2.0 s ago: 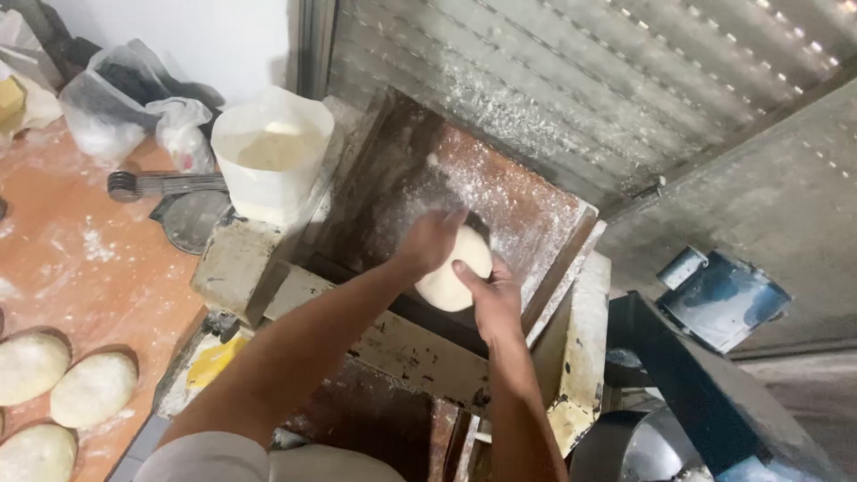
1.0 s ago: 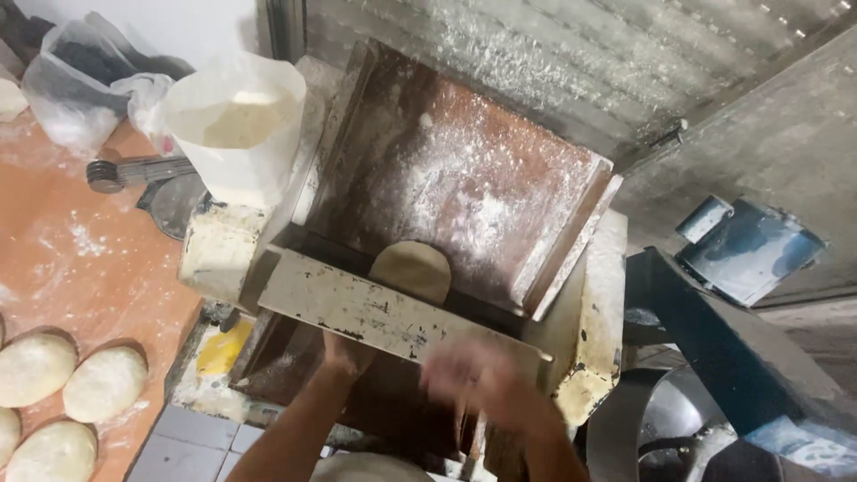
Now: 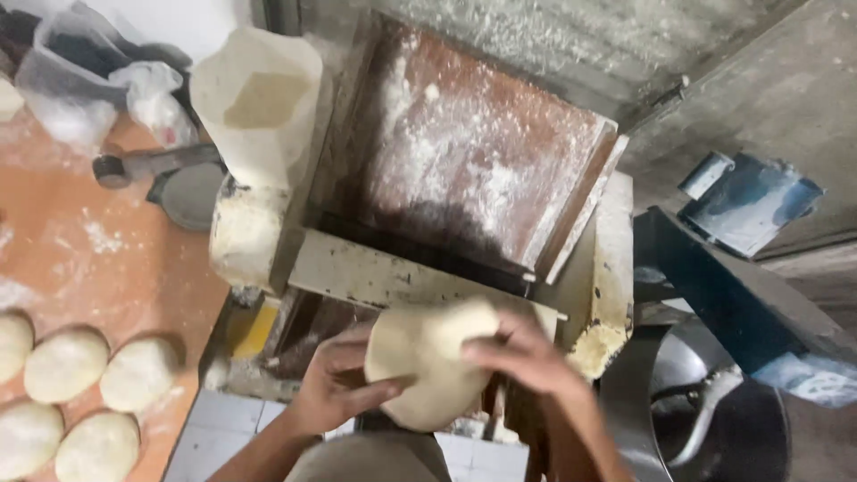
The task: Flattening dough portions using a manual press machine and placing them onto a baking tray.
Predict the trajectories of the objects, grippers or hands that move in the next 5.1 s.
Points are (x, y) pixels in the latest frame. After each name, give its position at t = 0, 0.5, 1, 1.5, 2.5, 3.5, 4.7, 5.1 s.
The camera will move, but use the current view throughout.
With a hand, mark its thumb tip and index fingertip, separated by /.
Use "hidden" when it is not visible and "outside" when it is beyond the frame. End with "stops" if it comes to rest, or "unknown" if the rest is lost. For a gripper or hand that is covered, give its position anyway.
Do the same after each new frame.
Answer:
pale round dough portion: (426, 364) (446, 198) (428, 265) (400, 354) (435, 239) (451, 353) (431, 270) (379, 430)
left hand: (393, 391)/(403, 368) (371, 329)/(369, 321) (349, 298)/(379, 288) (344, 338)/(377, 327) (352, 300)/(383, 291) (377, 414)/(410, 358) (370, 317)/(402, 303) (306, 440)/(352, 406)
right hand: (469, 351)/(452, 325) (476, 173)/(481, 159) (429, 354)/(419, 341) (438, 346)/(432, 323) (470, 282)/(469, 269) (504, 359)/(488, 309) (474, 333)/(452, 319) (426, 428)/(409, 397)

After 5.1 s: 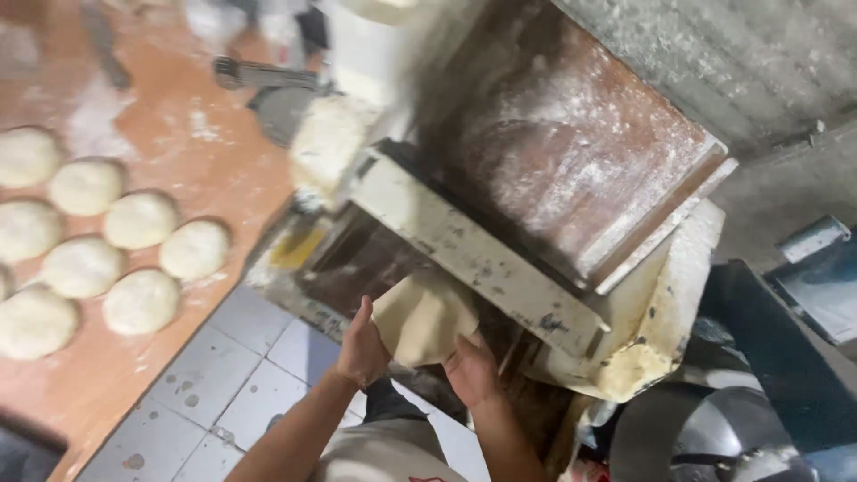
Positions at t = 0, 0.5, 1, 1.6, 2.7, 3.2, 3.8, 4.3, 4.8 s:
pale round dough portion: (423, 319) outside outside outside outside outside outside outside outside
left hand: (361, 298)/(404, 294) outside outside outside outside outside outside outside outside
right hand: (463, 336)/(452, 311) outside outside outside outside outside outside outside (28, 316)/(56, 300)

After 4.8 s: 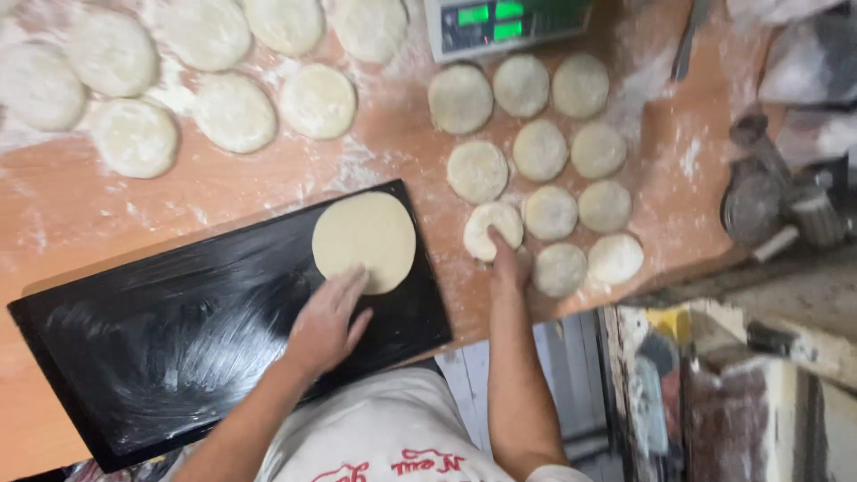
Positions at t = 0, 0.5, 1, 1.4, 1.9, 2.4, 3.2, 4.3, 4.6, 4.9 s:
pale round dough portion: (493, 232) (491, 306) (820, 464) outside outside outside outside outside outside outside
left hand: (371, 314)/(367, 273) (484, 335)/(491, 327) outside outside outside outside outside outside outside outside
right hand: (495, 228)/(506, 222) (522, 351)/(529, 320) outside outside outside outside outside outside outside outside

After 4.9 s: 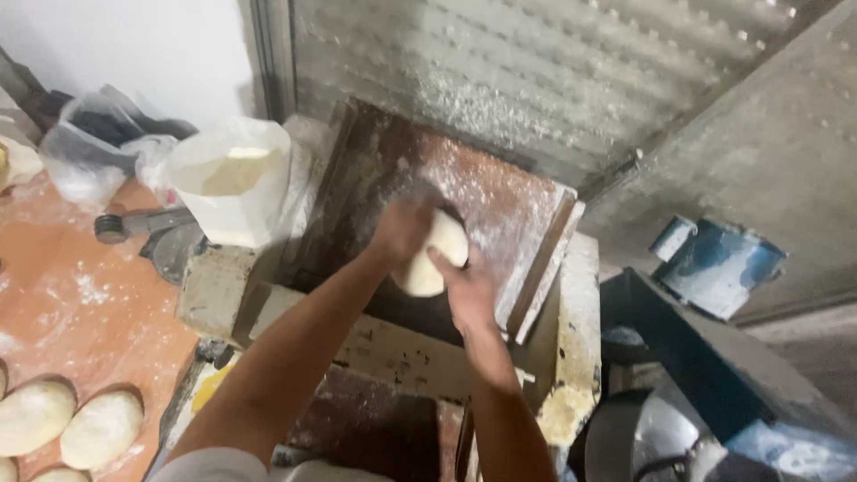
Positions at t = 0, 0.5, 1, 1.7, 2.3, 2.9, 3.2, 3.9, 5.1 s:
pale round dough portion: (433, 252) (431, 253) (438, 255) (441, 254) (440, 259) (445, 257) (443, 261) (445, 257) (392, 331)
left hand: (428, 197)/(436, 226) (409, 206)/(422, 226) (420, 208)/(431, 232) (424, 207)/(433, 231) (428, 206)/(442, 234) (425, 211)/(436, 235) (422, 217)/(433, 227) (427, 217)/(438, 227) (319, 370)/(348, 350)
right hand: (431, 256)/(439, 240) (426, 254)/(443, 242) (436, 253)/(447, 239) (439, 254)/(452, 239) (442, 257)/(453, 240) (441, 263)/(457, 245) (441, 261)/(453, 243) (442, 256)/(456, 238) (424, 411)/(418, 397)

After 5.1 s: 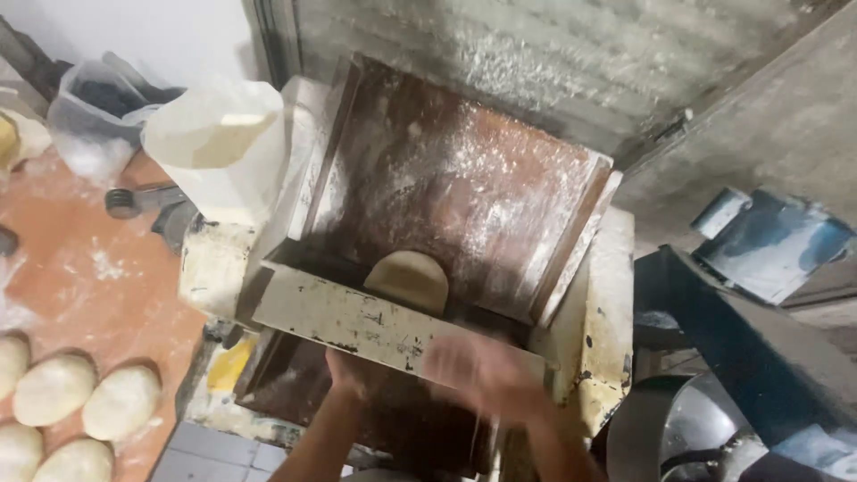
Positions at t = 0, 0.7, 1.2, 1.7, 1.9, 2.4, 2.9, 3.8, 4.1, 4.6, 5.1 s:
pale round dough portion: (407, 283) (370, 381) (434, 257) (413, 252) (413, 252) (370, 380) (452, 273) (421, 285) (396, 373) (447, 300) (416, 201)
left hand: (331, 314)/(360, 297) (329, 367)/(358, 358) (337, 330)/(347, 319) (376, 337)/(369, 317) (386, 335)/(378, 308) (324, 366)/(365, 358) (301, 353)/(356, 317) (379, 312)/(398, 311) (327, 345)/(377, 346) (319, 351)/(360, 313) unknown
right hand: (434, 365)/(428, 350) (401, 373)/(400, 347) (460, 228)/(462, 212) (445, 303)/(445, 294) (413, 410)/(398, 395) (422, 370)/(415, 348) (485, 251)/(487, 220) (441, 372)/(428, 351) (444, 385)/(427, 363) (490, 267)/(484, 238) (455, 191)/(460, 159)

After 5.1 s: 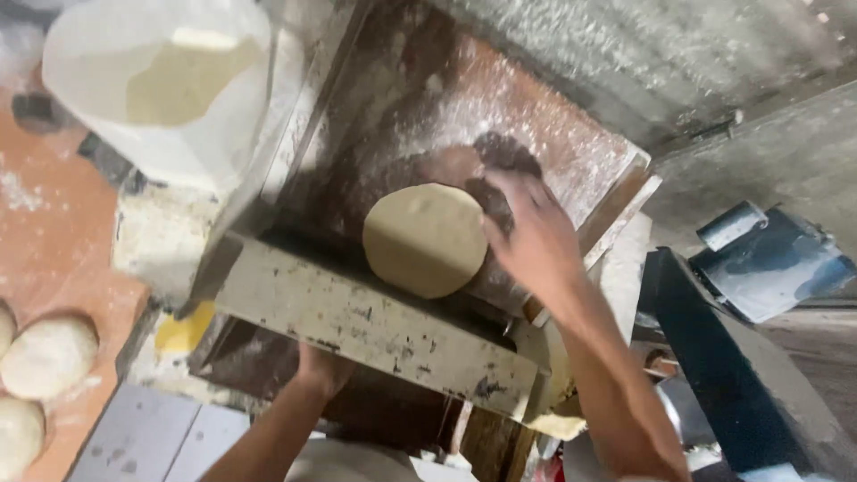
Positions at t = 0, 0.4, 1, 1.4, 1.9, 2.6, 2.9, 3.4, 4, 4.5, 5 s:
pale round dough portion: (426, 240) (426, 240) outside hidden hidden outside outside outside outside outside outside
right hand: (474, 231)/(482, 192) (413, 413)/(397, 378) outside outside outside outside outside outside outside outside outside

